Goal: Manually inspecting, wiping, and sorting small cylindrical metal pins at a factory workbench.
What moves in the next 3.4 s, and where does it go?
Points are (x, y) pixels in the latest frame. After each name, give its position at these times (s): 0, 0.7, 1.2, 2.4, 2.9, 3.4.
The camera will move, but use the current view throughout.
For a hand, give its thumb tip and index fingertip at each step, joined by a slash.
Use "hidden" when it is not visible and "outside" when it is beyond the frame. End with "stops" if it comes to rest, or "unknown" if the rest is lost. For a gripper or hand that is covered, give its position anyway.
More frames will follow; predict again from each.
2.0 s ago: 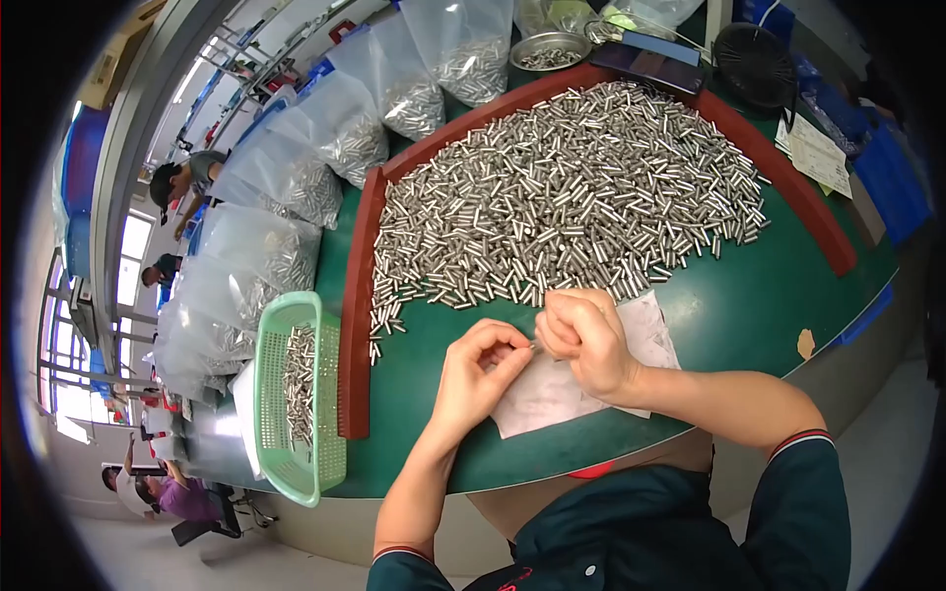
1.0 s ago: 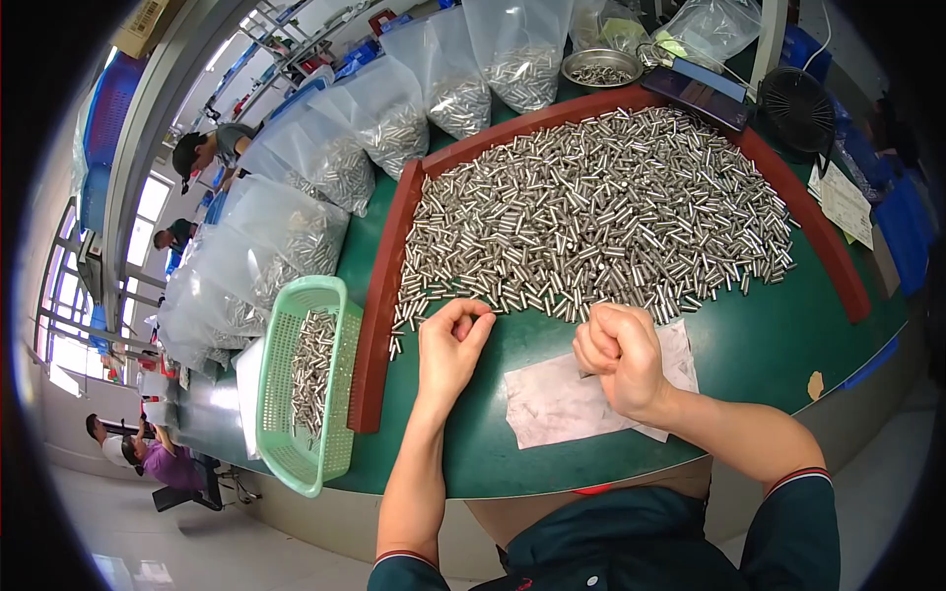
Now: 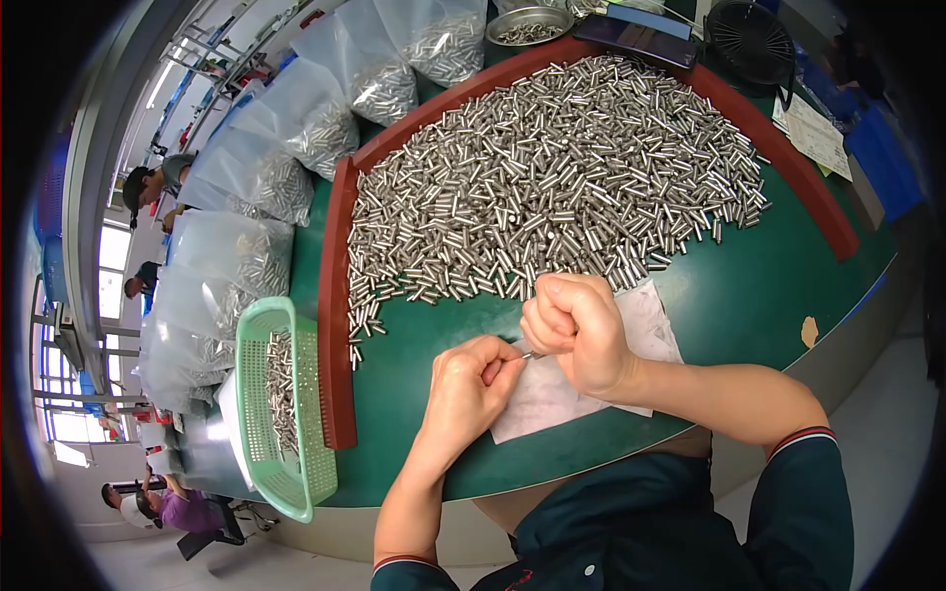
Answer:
left hand: (513, 365)/(506, 363) (515, 368)/(507, 366) (517, 363)/(508, 367) (400, 297)/(402, 306) (424, 295)/(414, 302) (432, 304)/(423, 302)
right hand: (545, 285)/(572, 329) (541, 291)/(566, 337) (524, 311)/(554, 347) (549, 285)/(577, 326) (536, 296)/(565, 332) (537, 287)/(563, 325)

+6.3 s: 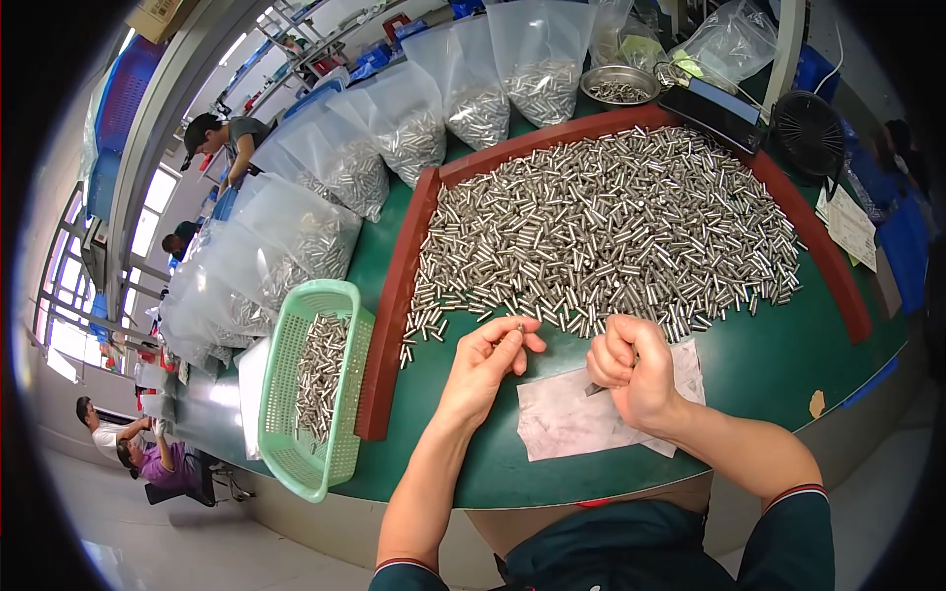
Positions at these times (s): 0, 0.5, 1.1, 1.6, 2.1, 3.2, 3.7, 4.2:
small cylindrical metal pin: (520, 329) (536, 337) (552, 369) (565, 396) (567, 397) (566, 391) (530, 348) (524, 336)
left hand: (518, 332)/(536, 327) (534, 344)/(545, 335) (570, 403)/(566, 394) (560, 402)/(554, 396) (561, 401)/(551, 398) (556, 395)/(549, 387) (518, 349)/(525, 342) (513, 334)/(529, 335)
right hand: (614, 325)/(630, 363) (615, 320)/(631, 362) (624, 314)/(639, 359) (611, 327)/(627, 367) (609, 332)/(623, 372) (611, 339)/(622, 382) (615, 329)/(629, 371) (617, 326)/(629, 367)

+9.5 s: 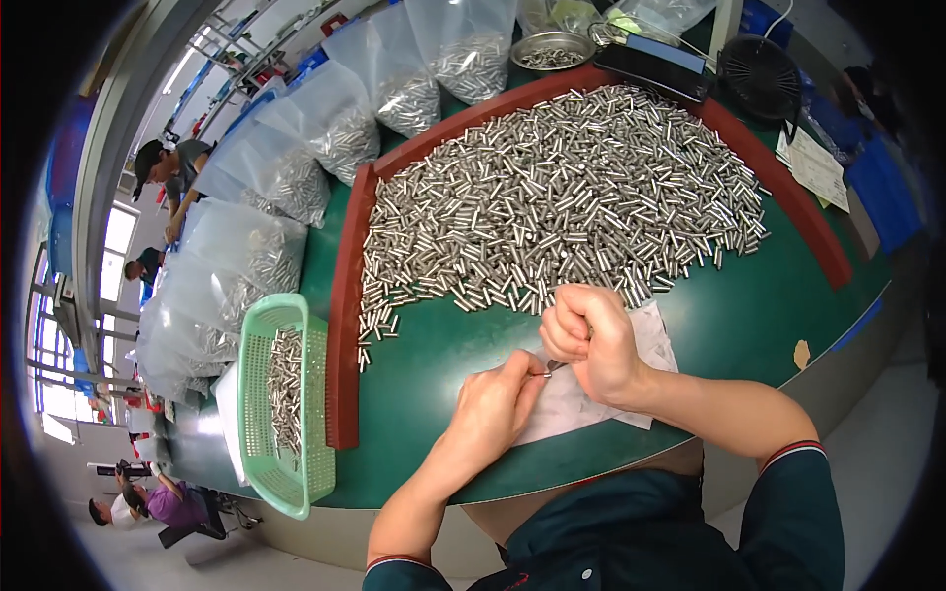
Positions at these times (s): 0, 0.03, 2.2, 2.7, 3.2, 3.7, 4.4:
small cylindrical metal pin: (542, 375) (541, 377) (544, 373) (542, 374) (489, 342) hidden hidden
left hand: (544, 379)/(536, 369) (541, 380)/(532, 371) (536, 381)/(524, 383) (531, 383)/(520, 383) (478, 337)/(495, 329) (394, 303)/(414, 327) (418, 307)/(411, 306)

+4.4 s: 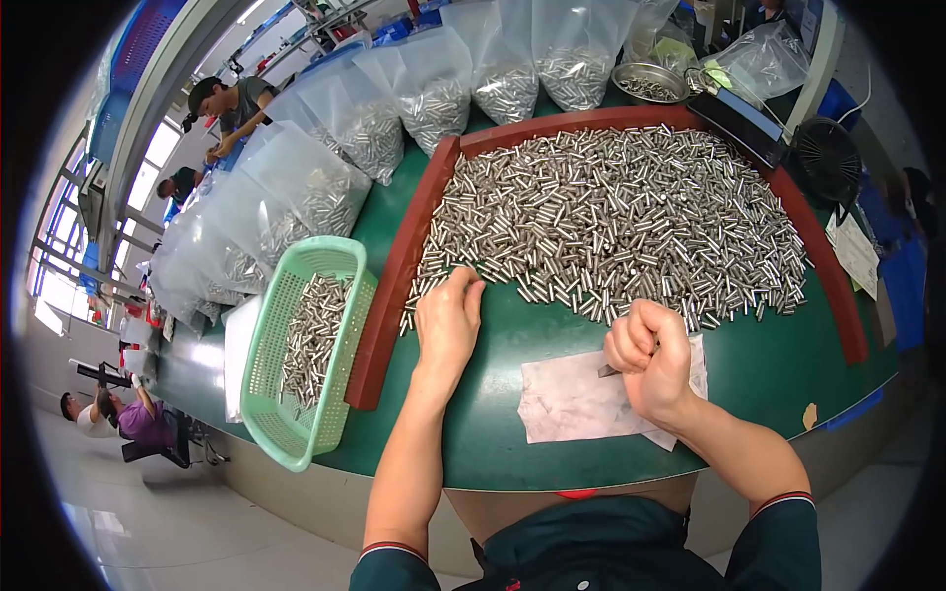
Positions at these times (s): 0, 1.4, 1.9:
left hand: (475, 287)/(468, 284) (512, 299)/(524, 304) (483, 285)/(502, 299)

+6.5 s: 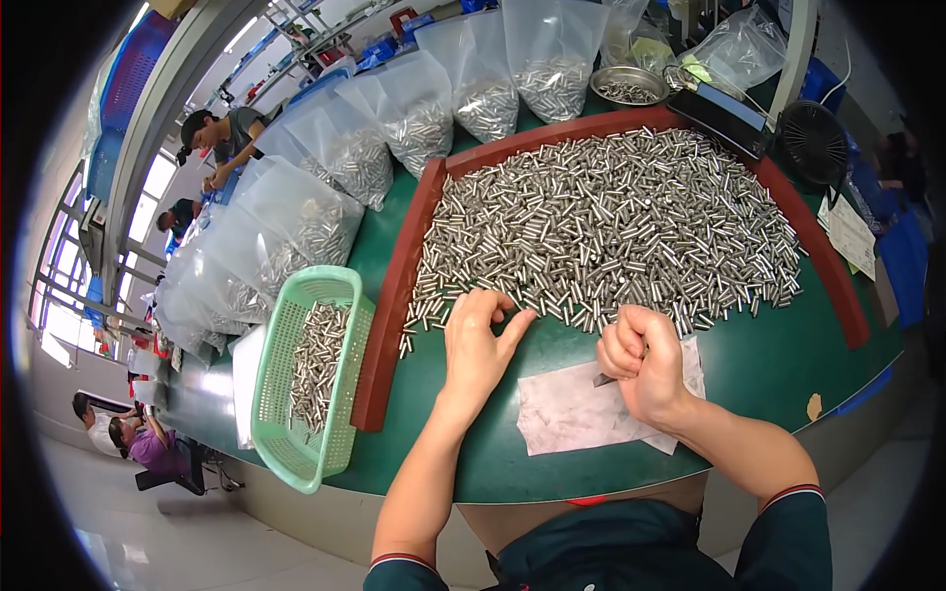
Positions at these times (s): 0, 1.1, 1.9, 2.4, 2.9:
small cylindrical metal pin: hidden (514, 311) (575, 373) (581, 381) hidden
left hand: (521, 320)/(504, 313) (503, 311)/(510, 309) (563, 376)/(562, 371) (571, 387)/(568, 381) unknown

